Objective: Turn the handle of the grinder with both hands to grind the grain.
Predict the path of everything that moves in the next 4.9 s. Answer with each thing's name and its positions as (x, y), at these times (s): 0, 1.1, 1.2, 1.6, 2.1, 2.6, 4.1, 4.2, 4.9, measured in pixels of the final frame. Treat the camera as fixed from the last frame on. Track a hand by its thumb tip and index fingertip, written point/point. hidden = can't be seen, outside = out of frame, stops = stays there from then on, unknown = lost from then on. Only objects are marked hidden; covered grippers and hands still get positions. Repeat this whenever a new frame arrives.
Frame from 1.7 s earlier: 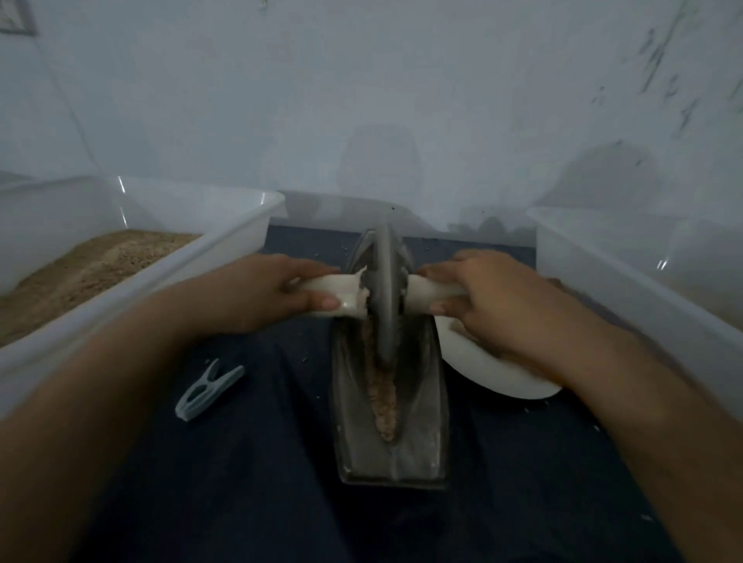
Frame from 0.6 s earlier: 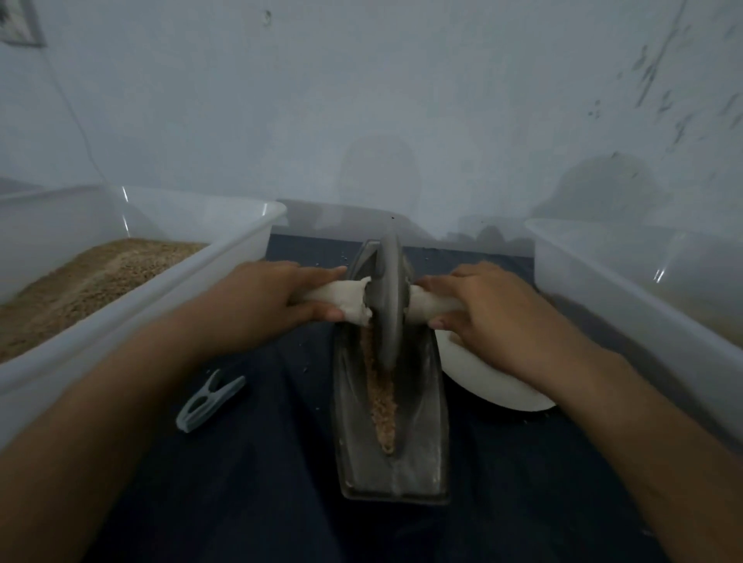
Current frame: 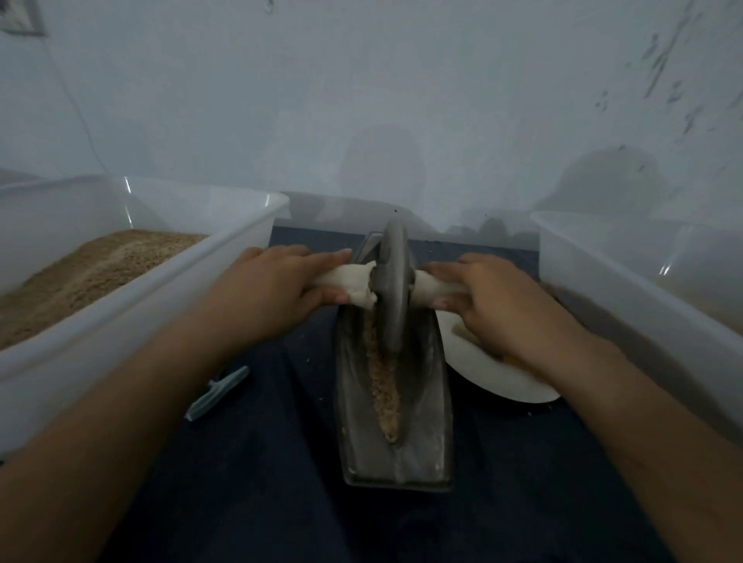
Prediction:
metal grinding wheel with white handles: (394, 287) (396, 308) (402, 327) (393, 289) (403, 331) (393, 293) (391, 281) (393, 292) (389, 282)
left hand: (349, 289)/(356, 236) (351, 318)/(376, 269) (342, 328)/(381, 291) (348, 291)/(355, 243) (342, 328)/(376, 312) (351, 297)/(362, 249) (349, 286)/(354, 234) (350, 299)/(361, 252) (347, 286)/(352, 234)
right hand: (431, 293)/(410, 260) (435, 314)/(403, 283) (441, 339)/(403, 303) (432, 296)/(409, 259) (439, 347)/(401, 299) (428, 301)/(407, 264) (426, 288)/(408, 247) (427, 297)/(402, 259) (428, 287)/(405, 249)

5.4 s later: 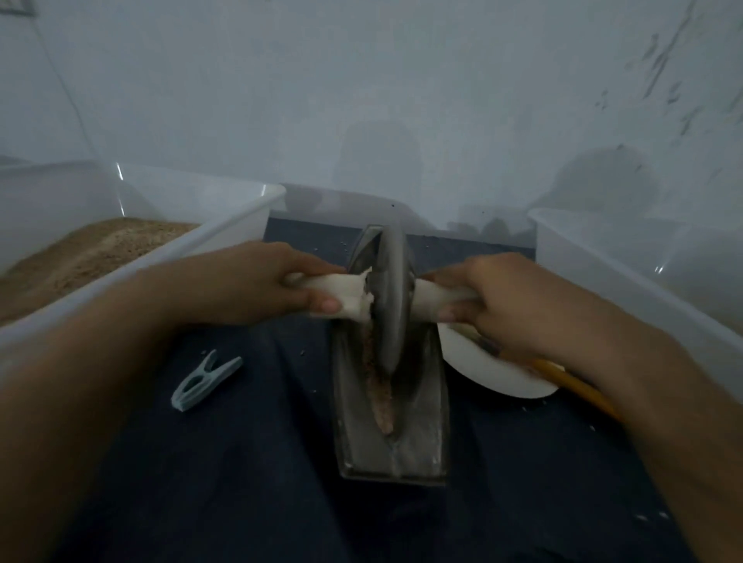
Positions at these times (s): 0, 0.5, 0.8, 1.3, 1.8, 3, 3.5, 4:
metal grinding wheel with white handles: (391, 298) (398, 315) (392, 299) (397, 319) (388, 275) (393, 320) (389, 291) (387, 283)
left hand: (350, 301)/(369, 271) (337, 320)/(376, 284) (349, 301)/(372, 273) (337, 324)/(377, 292) (344, 278)/(349, 225) (333, 320)/(367, 312) (348, 298)/(366, 250) (344, 285)/(352, 241)
right hand: (438, 300)/(400, 265) (442, 320)/(394, 286) (431, 304)/(399, 270) (441, 319)/(393, 280) (426, 282)/(403, 244) (442, 314)/(394, 295) (436, 296)/(398, 265) (432, 285)/(407, 252)

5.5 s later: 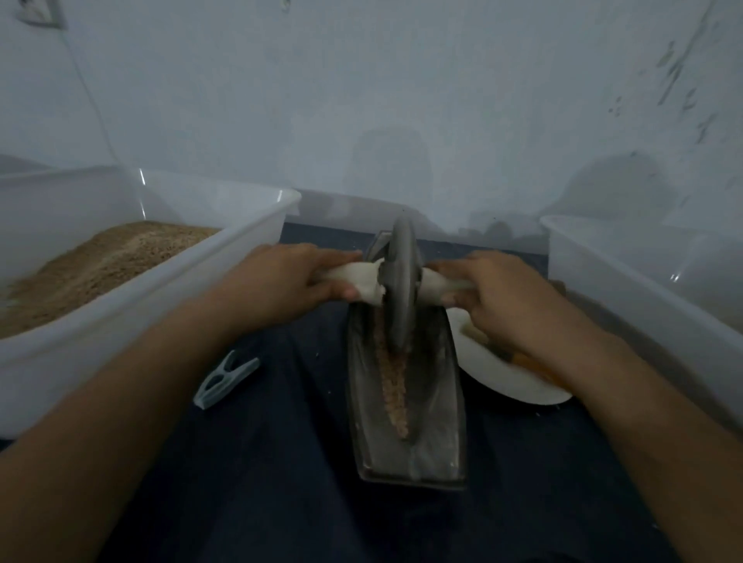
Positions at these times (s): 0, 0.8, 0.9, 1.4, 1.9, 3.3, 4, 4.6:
metal grinding wheel with white handles: (402, 284) (401, 281) (406, 277) (409, 313) (407, 310) (404, 286) (400, 279) (405, 300)
left hand: (358, 286)/(365, 247) (358, 283)/(363, 238) (363, 278)/(371, 227) (361, 315)/(384, 298) (359, 317)/(387, 285) (359, 289)/(371, 240) (361, 281)/(367, 230) (365, 302)/(381, 271)
right hand: (442, 289)/(415, 252) (440, 285)/(414, 247) (439, 286)/(415, 248) (457, 306)/(407, 279) (448, 306)/(404, 278) (440, 289)/(411, 250) (447, 281)/(417, 243) (464, 297)/(413, 268)

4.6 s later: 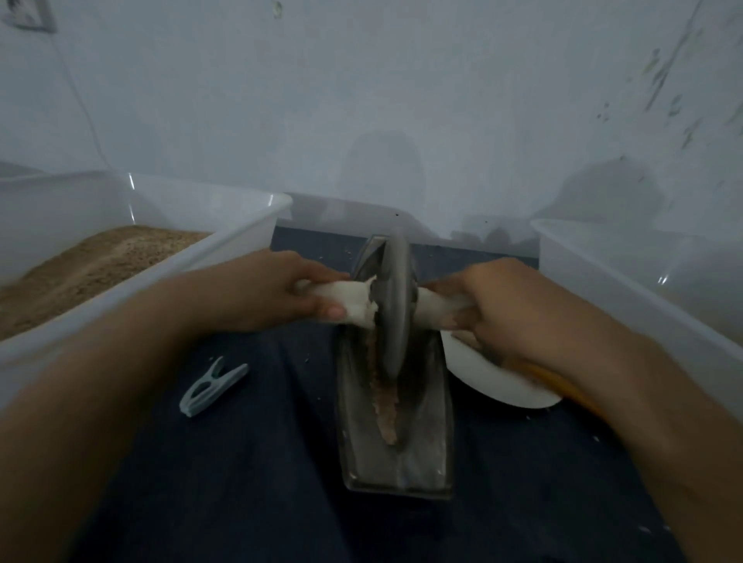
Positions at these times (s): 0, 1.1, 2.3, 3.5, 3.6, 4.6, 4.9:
metal grinding wheel with white handles: (395, 304) (393, 296) (394, 314) (397, 308) (402, 330) (392, 311) (395, 285)
left hand: (354, 307)/(371, 276) (350, 300)/(363, 254) (352, 317)/(372, 297) (354, 313)/(370, 269) (342, 331)/(379, 309) (347, 315)/(364, 296) (352, 284)/(360, 237)
right hand: (453, 301)/(403, 272) (435, 301)/(400, 266) (443, 309)/(402, 288) (440, 306)/(399, 285) (438, 331)/(399, 305) (444, 303)/(407, 290) (429, 291)/(403, 253)

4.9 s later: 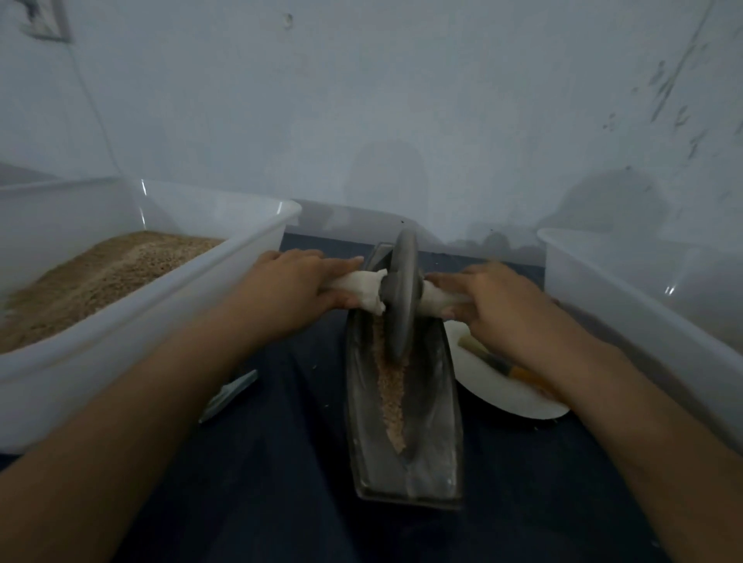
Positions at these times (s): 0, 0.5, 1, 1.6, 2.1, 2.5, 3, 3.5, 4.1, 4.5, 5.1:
metal grinding wheel with white handles: (403, 294) (406, 319) (405, 332) (400, 296) (405, 314) (405, 325) (400, 289) (409, 340) (409, 326) (400, 303) (410, 338)
left hand: (361, 292)/(368, 246) (362, 320)/(383, 293) (354, 337)/(389, 312) (357, 298)/(368, 248) (365, 315)/(381, 281) (356, 328)/(387, 293) (356, 291)/(360, 244) (347, 340)/(390, 323) (360, 330)/(386, 296) (357, 302)/(369, 272) (349, 339)/(384, 326)
right hand: (437, 300)/(411, 262) (455, 313)/(406, 286) (450, 322)/(413, 310) (439, 299)/(410, 262) (455, 308)/(410, 276) (454, 319)/(411, 304) (447, 293)/(414, 255) (456, 333)/(415, 319) (455, 318)/(405, 289) (445, 305)/(409, 266) (453, 332)/(404, 300)

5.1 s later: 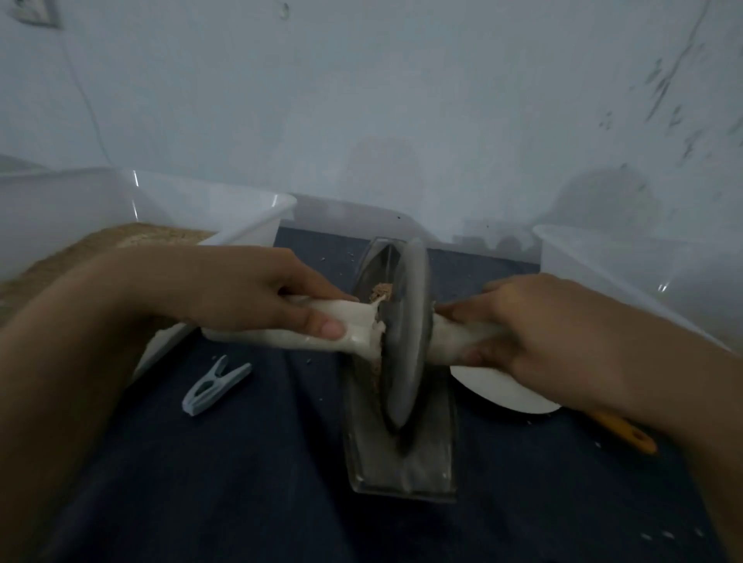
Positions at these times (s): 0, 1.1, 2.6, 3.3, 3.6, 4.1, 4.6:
metal grinding wheel with white handles: (405, 332) (397, 279) (396, 290) (396, 299) (400, 308) (395, 288) (412, 334)
left hand: (344, 332)/(379, 319) (356, 278)/(363, 225) (354, 286)/(364, 240) (353, 298)/(371, 259) (357, 311)/(377, 270) (352, 286)/(360, 244) (352, 325)/(391, 305)
right hand: (448, 326)/(399, 294) (437, 288)/(410, 243) (434, 293)/(412, 262) (445, 305)/(407, 264) (443, 308)/(403, 273) (429, 292)/(408, 251) (450, 346)/(410, 319)

